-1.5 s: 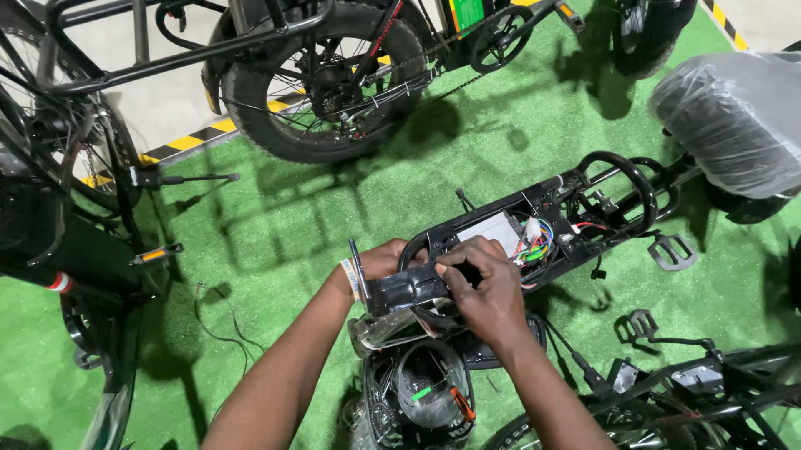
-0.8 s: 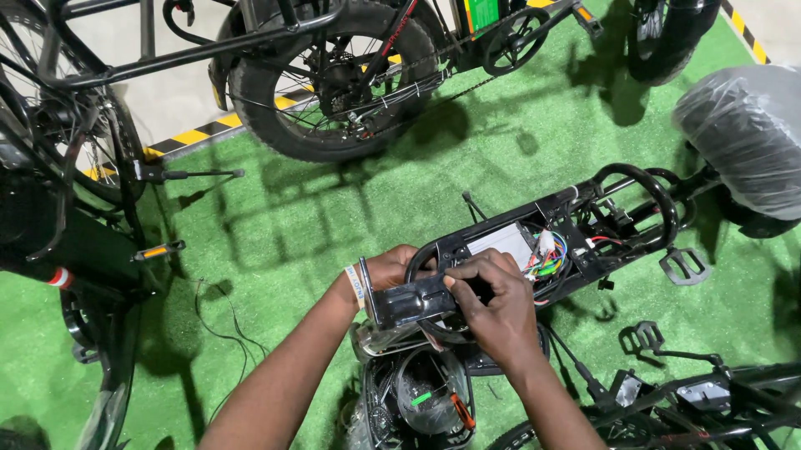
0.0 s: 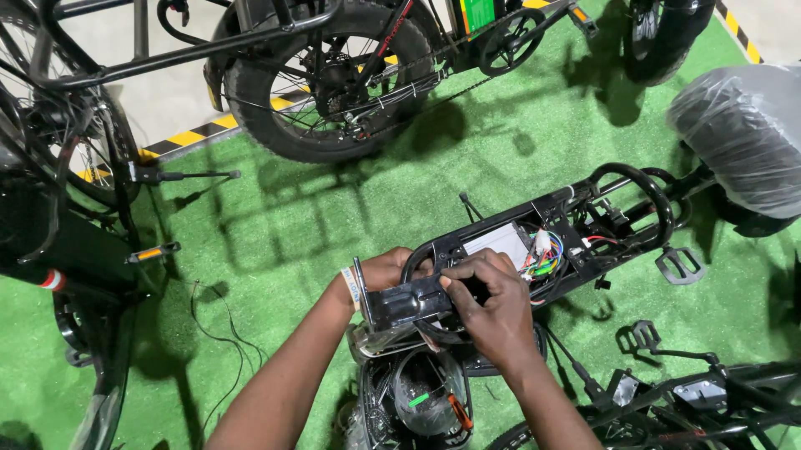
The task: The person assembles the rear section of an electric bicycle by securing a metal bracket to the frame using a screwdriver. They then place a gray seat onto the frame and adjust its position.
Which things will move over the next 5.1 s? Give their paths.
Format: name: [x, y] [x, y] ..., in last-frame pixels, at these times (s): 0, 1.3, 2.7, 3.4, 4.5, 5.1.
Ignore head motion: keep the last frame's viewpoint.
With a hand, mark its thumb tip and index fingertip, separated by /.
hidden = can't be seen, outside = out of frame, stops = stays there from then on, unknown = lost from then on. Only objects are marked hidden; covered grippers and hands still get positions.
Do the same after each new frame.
left hand: [431, 277]/[435, 277] [435, 281]/[440, 278] [328, 264]/[348, 247] [399, 400]/[398, 396] [400, 399]/[396, 389] [402, 402]/[396, 389]
right hand: [445, 282]/[445, 277] [445, 281]/[444, 276] [475, 281]/[468, 273] [441, 414]/[446, 405] [412, 386]/[411, 392] [395, 395]/[406, 392]

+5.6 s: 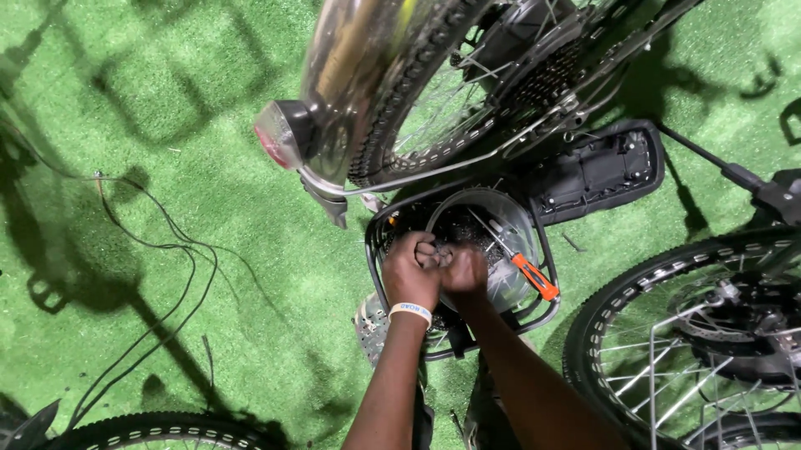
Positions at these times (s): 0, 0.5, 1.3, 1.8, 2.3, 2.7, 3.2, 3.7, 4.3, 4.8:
right hand: [439, 260]/[442, 263] [453, 278]/[444, 264] unknown

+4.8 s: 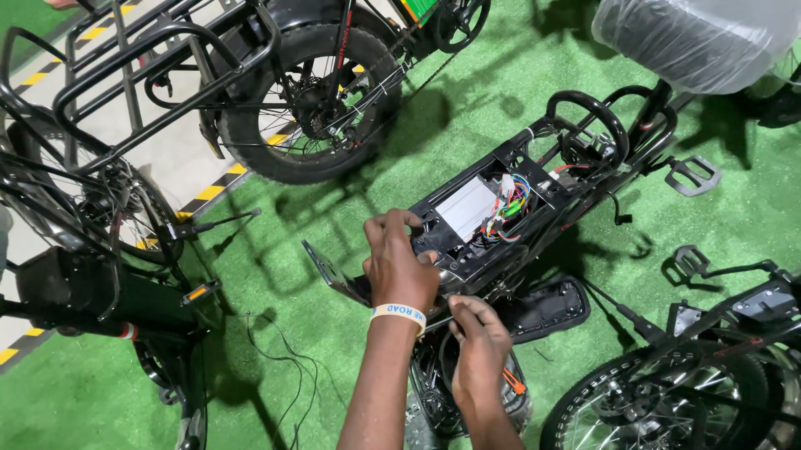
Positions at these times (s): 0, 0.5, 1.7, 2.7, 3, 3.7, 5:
black L-shaped metal bracket: [355, 289] [341, 284] [343, 286] [343, 287] [343, 287] [342, 288] [379, 287]
left hand: [427, 262]/[417, 227] [429, 258]/[399, 220] [427, 256]/[403, 235] [429, 257]/[404, 237] [429, 257]/[404, 237] [428, 257]/[405, 237] [472, 373]/[474, 361]
right hand: [454, 305]/[458, 299] [426, 285]/[431, 271] [418, 262]/[423, 267] [429, 266]/[429, 273] [428, 263]/[427, 271] [428, 266]/[427, 270] [493, 379]/[497, 375]

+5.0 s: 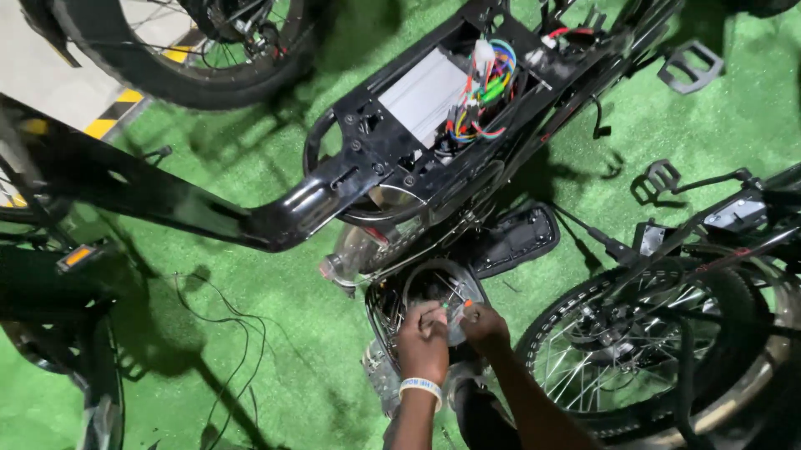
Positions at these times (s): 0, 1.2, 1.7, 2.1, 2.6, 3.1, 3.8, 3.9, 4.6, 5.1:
black L-shaped metal bracket: [275, 225] [275, 225] [275, 225] [275, 225] [276, 210] [299, 212] [289, 211] [291, 212] [281, 213] [285, 214]
orange-handled screwdriver: [467, 305] [481, 386] [528, 348] [585, 284] [552, 124] [525, 121] [497, 83] [476, 104] [418, 49] [429, 50]
left hand: [439, 321]/[441, 307] [481, 341]/[496, 347] [474, 287]/[504, 283] [361, 205]/[368, 215] [350, 166]/[369, 205] [375, 174]/[364, 185] [374, 175]/[365, 183] [375, 176]/[363, 185] stops
right hand: [462, 320]/[466, 315] [485, 410]/[488, 375] [533, 387]/[541, 348] [593, 321]/[608, 275] [606, 170]/[581, 109] [551, 169]/[541, 126] [539, 141]/[527, 110] [532, 110]/[540, 116] [523, 32]/[473, 77] [517, 77]/[494, 72]

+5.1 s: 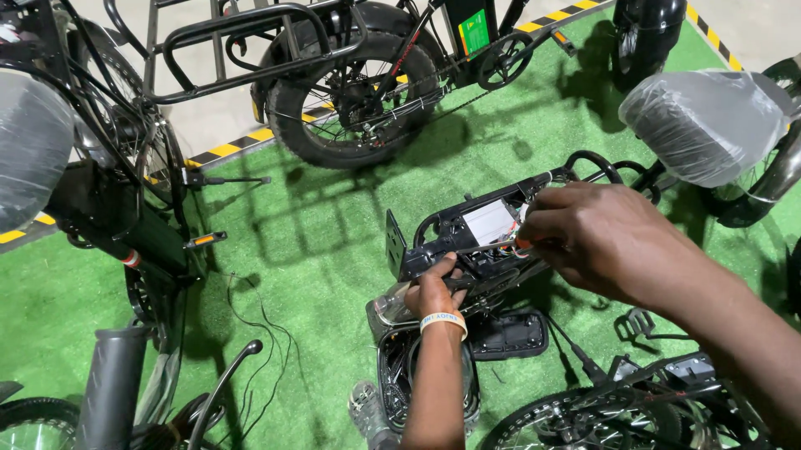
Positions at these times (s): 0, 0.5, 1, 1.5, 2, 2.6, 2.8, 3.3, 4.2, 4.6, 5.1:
orange-handled screwdriver: [518, 243] [505, 236] [499, 242] [517, 237] [533, 236] [534, 235] [514, 227] hidden hidden [491, 235] [476, 237]
right hand: [536, 250]/[530, 246] [526, 223]/[515, 238] [517, 233]/[519, 242] [541, 247]/[537, 246] [560, 259]/[537, 238] [570, 262]/[537, 235] [544, 237]/[534, 243] [530, 235]/[483, 230] [506, 225]/[486, 222] [508, 210]/[486, 201] [476, 214]/[487, 184]

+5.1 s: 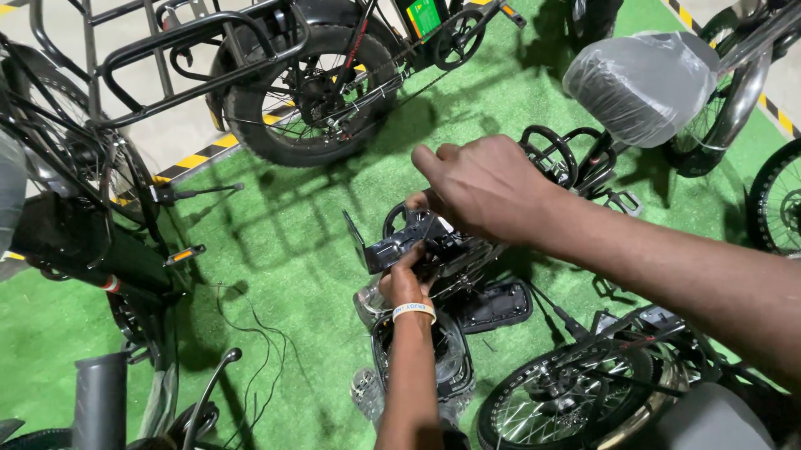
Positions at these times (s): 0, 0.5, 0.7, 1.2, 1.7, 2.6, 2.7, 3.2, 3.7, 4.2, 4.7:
orange-handled screwdriver: [428, 226] hidden hidden hidden hidden hidden hidden hidden [460, 218] hidden hidden
left hand: [426, 244]/[415, 251] [422, 237]/[413, 249] [410, 236]/[408, 254] [419, 243]/[415, 251] [415, 238]/[419, 247] [423, 243]/[418, 248] stops
right hand: [425, 206]/[432, 176] [437, 200]/[432, 180] [436, 205]/[430, 193] [456, 220]/[459, 212] [465, 217]/[472, 204] [448, 215]/[457, 210] [432, 201]/[450, 191] [429, 189]/[441, 192] [452, 207]/[473, 202] [451, 208]/[454, 204] [436, 203]/[447, 185]

